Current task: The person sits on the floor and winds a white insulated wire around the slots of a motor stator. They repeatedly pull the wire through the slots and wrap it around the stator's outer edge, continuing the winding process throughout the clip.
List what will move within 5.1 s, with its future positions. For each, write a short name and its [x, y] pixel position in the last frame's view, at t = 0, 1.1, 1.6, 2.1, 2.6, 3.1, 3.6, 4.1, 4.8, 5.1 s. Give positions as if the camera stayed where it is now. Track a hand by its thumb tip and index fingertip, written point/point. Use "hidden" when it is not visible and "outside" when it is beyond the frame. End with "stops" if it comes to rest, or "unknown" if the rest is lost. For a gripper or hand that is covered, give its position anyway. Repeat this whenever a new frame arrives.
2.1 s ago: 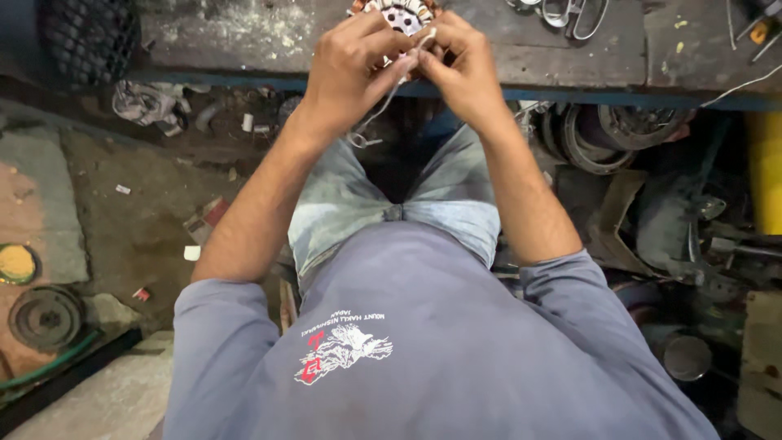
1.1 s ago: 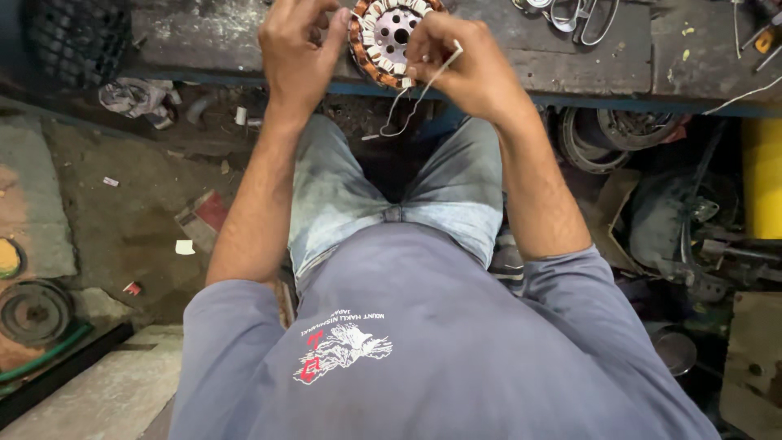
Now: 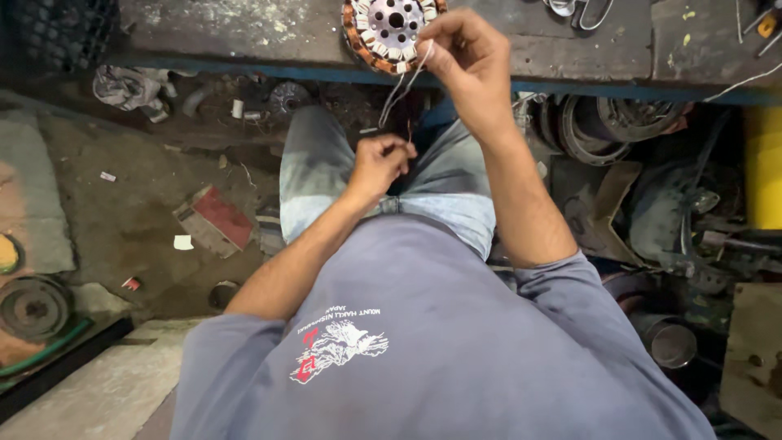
copper-wound motor stator: [393, 24] [393, 24] [393, 24] [393, 24] [393, 41] [404, 41] [395, 39] [394, 39] [392, 38] [398, 41]
white insulated wire: [401, 90] [410, 121] [447, 115] [492, 155] [475, 162] [471, 155] [436, 144] [405, 129] [419, 134] [412, 122]
left hand: [406, 151]/[414, 154] [386, 174]/[381, 166] [411, 118]/[412, 120] [432, 127]/[439, 125] [407, 89]/[411, 77] [407, 92]/[414, 76] [407, 93]/[405, 73] [401, 90]/[412, 70] [398, 93]/[410, 75] [394, 93]/[406, 76]
right hand: [425, 47]/[428, 40] [410, 150]/[398, 156] [497, 155]/[485, 170] [571, 220]/[560, 230] [531, 226]/[526, 235] [521, 183]/[537, 177] [444, 184]/[429, 137] [427, 188]/[424, 207] [494, 137]/[454, 170] [444, 133]/[431, 176]

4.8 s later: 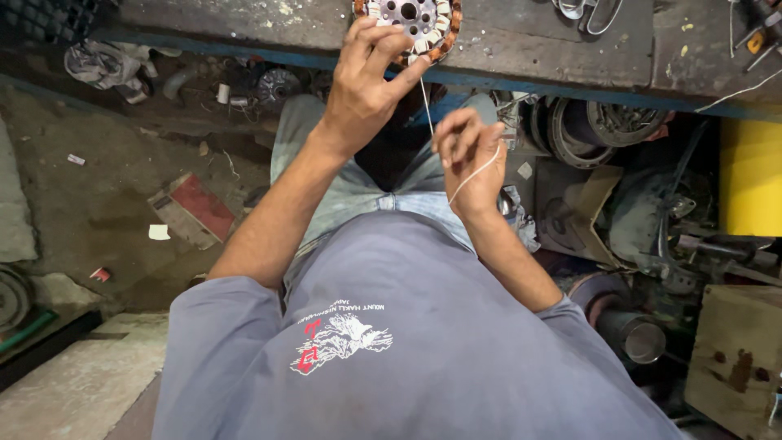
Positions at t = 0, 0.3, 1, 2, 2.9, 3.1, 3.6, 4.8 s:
copper-wound motor stator: [408, 16] [414, 19] [421, 20] [421, 24] [428, 28] [426, 21] [426, 9] [426, 9]
white insulated wire: [430, 120] [424, 107] [433, 97] [431, 95] [435, 107] [433, 115] [450, 113] [412, 93]
left hand: [409, 76]/[424, 57] [406, 76]/[420, 58] [414, 78]/[424, 60] [417, 74]/[427, 59] [425, 77]/[432, 59] [427, 75]/[431, 59] [463, 185]/[463, 135] [444, 153]/[437, 116]
right hand: [507, 126]/[462, 159] [456, 120]/[439, 164] [449, 95]/[432, 125] [454, 118]/[438, 145] [438, 132]/[448, 159] [419, 144]/[432, 150] [474, 140]/[487, 124] [455, 147]/[458, 149]

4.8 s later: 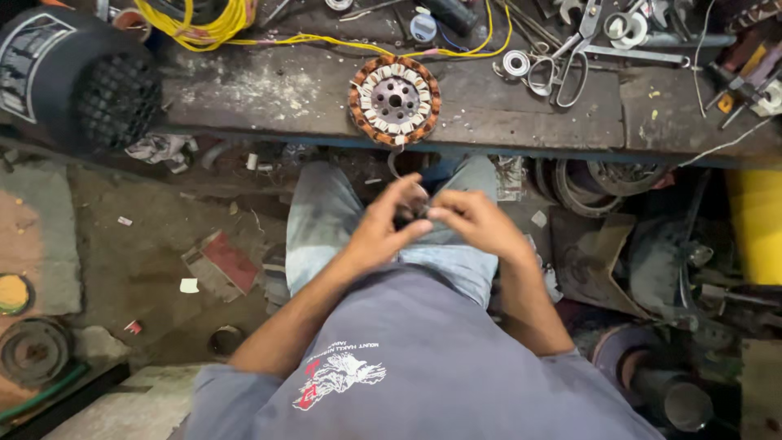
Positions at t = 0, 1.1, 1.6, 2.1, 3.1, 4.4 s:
white insulated wire: [395, 169] [391, 205] [425, 234] [449, 229] [486, 214] [420, 188]
left hand: [423, 219]/[415, 187] [375, 190]/[379, 180] [423, 202]/[427, 201] [423, 204]/[425, 205] [428, 195]/[427, 201] [353, 82]/[345, 90]
right hand: [437, 211]/[441, 212] [446, 210]/[437, 202] [443, 198]/[444, 195] [457, 191]/[456, 183] [451, 173]/[455, 168] [428, 117]/[430, 114]

